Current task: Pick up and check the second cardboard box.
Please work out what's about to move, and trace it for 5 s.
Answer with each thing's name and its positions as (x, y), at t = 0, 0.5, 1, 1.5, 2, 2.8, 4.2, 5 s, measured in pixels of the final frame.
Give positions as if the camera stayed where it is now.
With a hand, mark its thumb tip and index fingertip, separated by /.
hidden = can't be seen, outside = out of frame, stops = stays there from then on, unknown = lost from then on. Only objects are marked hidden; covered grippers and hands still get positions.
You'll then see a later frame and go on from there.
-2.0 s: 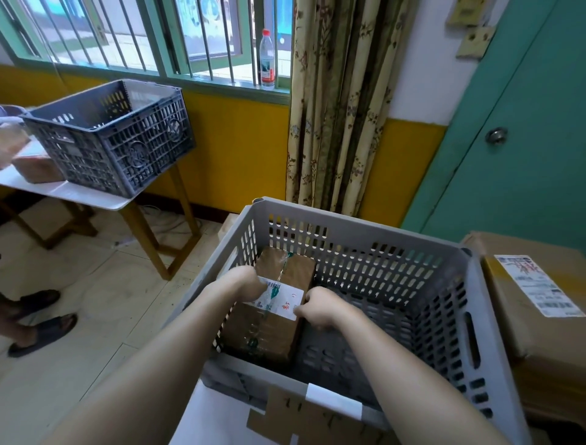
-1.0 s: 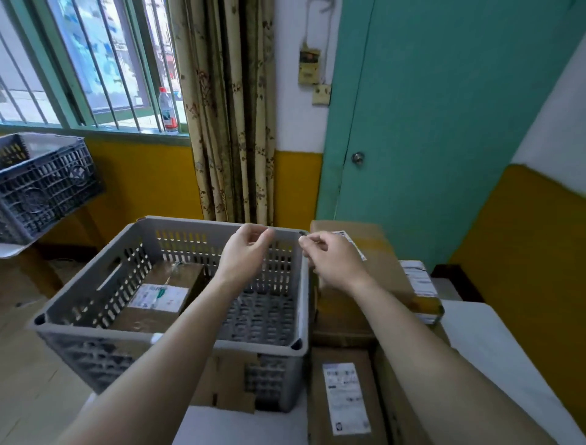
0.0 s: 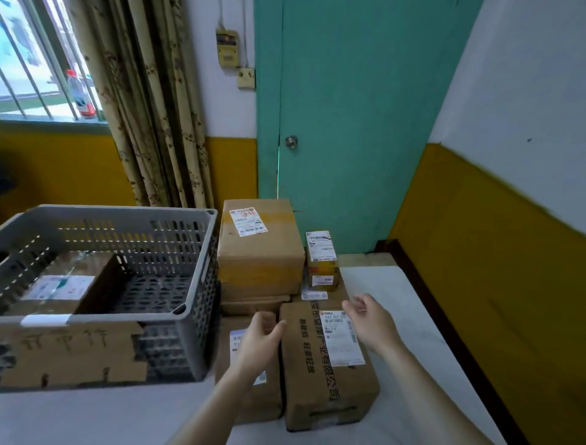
printed cardboard box with black stripe: (326, 361) (323, 360) (342, 340) (346, 293) (334, 289) (334, 307) (334, 278) (338, 286)
left hand: (285, 315)/(276, 314) (303, 368)/(299, 363) (332, 343)/(309, 338) (330, 316)/(301, 304) (308, 299)/(286, 274) (306, 287)/(279, 262) (306, 266)/(287, 261) (313, 265)/(292, 254)
right hand: (342, 298)/(351, 294) (349, 352)/(352, 350) (376, 329)/(382, 329) (390, 318)/(391, 294) (384, 306)/(383, 291) (395, 286)/(382, 286) (394, 277)/(386, 275) (392, 276)/(388, 277)

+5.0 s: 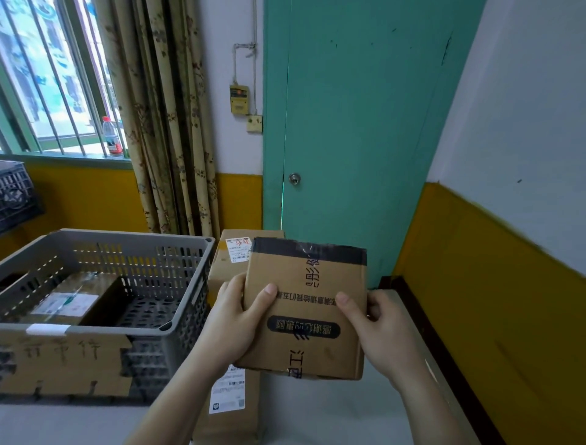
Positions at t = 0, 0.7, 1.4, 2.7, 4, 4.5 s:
printed cardboard box with black stripe: (305, 307) (308, 318) (308, 293) (304, 314) (314, 285) (316, 297)
left hand: (272, 282)/(263, 275) (287, 306)/(268, 256) (268, 292)/(252, 277) (272, 289)/(254, 284) (278, 286)/(270, 263) (278, 278)/(262, 265)
right hand: (342, 295)/(348, 300) (344, 292)/(349, 293) (348, 297)/(350, 285) (343, 286)/(344, 281) (356, 287)/(351, 285) (359, 285)/(360, 289)

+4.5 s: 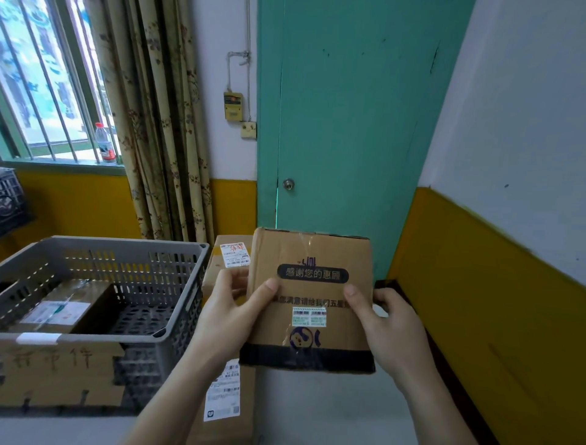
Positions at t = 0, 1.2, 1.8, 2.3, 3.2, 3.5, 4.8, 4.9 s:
printed cardboard box with black stripe: (310, 300) (303, 322) (308, 321) (315, 332) (327, 326) (324, 329) (321, 298) (318, 296)
left hand: (272, 282)/(257, 270) (263, 286)/(252, 279) (259, 289)/(260, 274) (274, 336)/(270, 263) (278, 282)/(278, 271) (298, 291)/(287, 259) (291, 314)/(268, 258) (287, 308)/(266, 255)
right hand: (352, 288)/(354, 293) (378, 291)/(352, 288) (367, 294)/(374, 257) (383, 292)/(386, 264) (371, 293)/(375, 285) (377, 290)/(362, 292) (363, 285)/(359, 267) (357, 291)/(362, 273)

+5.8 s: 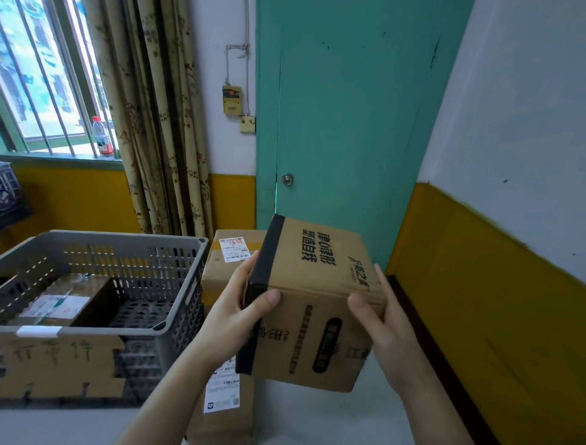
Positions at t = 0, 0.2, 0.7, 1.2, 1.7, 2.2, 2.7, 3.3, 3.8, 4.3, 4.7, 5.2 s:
printed cardboard box with black stripe: (311, 301) (307, 305) (311, 308) (317, 297) (318, 286) (310, 291) (308, 294) (320, 286) (314, 279) (311, 289) (307, 305) (301, 310)
left hand: (280, 292)/(267, 250) (270, 283)/(264, 251) (273, 288)/(263, 265) (287, 305)/(264, 258) (282, 286)/(261, 252) (274, 276)/(259, 253) (281, 302)/(259, 245) (293, 322)/(262, 249) (289, 290)/(265, 243) (280, 306)/(265, 249) (277, 311)/(262, 263) (276, 316)/(263, 264)
right hand: (346, 290)/(368, 256) (342, 297)/(363, 258) (343, 286)/(352, 260) (353, 281)/(367, 267) (347, 291)/(357, 256) (340, 298)/(353, 261) (343, 296)/(361, 262) (363, 278)/(361, 261) (343, 303)/(356, 261) (360, 299)/(360, 261) (338, 307)/(347, 270) (325, 334)/(346, 273)

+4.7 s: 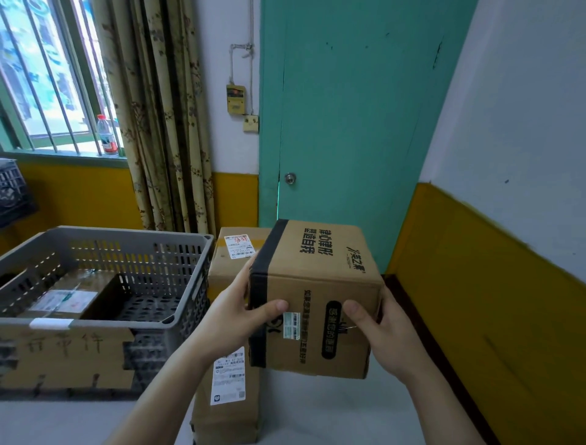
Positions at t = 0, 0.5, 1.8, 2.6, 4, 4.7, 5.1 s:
printed cardboard box with black stripe: (315, 298) (310, 304) (317, 282) (403, 257) (385, 306) stops
left hand: (287, 304)/(271, 258) (285, 309)/(272, 259) (251, 285)/(251, 259) (393, 259)/(381, 246) (373, 304)/(369, 295) (360, 290)/(348, 283) (290, 314)/(293, 317)
right hand: (345, 300)/(353, 266) (333, 326)/(352, 268) (379, 304)/(400, 269) (432, 267)/(445, 241) (410, 305)/(416, 291) (395, 284)/(402, 276) (331, 304)/(336, 291)

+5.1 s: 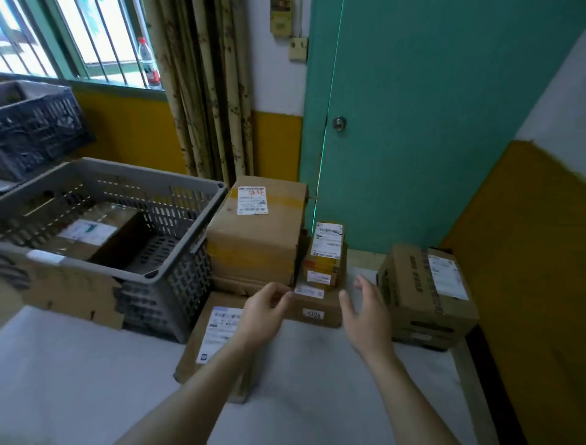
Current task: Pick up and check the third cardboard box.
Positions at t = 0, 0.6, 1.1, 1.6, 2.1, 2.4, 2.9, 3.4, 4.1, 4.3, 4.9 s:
narrow cardboard box with 9988 sticker: (218, 341) (225, 344) (224, 337) (230, 324) (243, 313) (264, 309) (286, 313) (269, 313) (268, 304) (282, 283) (288, 277)
left hand: (290, 291)/(293, 295) (196, 341)/(187, 331) (188, 355)/(189, 346) (191, 320)/(189, 310) (199, 318)/(205, 283) (228, 317)/(238, 286) (254, 295)/(256, 287) (234, 267)/(232, 286) (224, 246)/(241, 258) (233, 269)/(247, 267) (247, 249)/(229, 271)
right hand: (342, 289)/(354, 273) (225, 351)/(241, 332) (235, 348)/(239, 344) (245, 335)/(251, 328) (262, 325)/(267, 315) (283, 325)/(286, 305) (319, 313)/(313, 306) (309, 288)/(310, 308) (314, 274)/(315, 300) (319, 283)/(328, 270) (313, 269)/(309, 291)

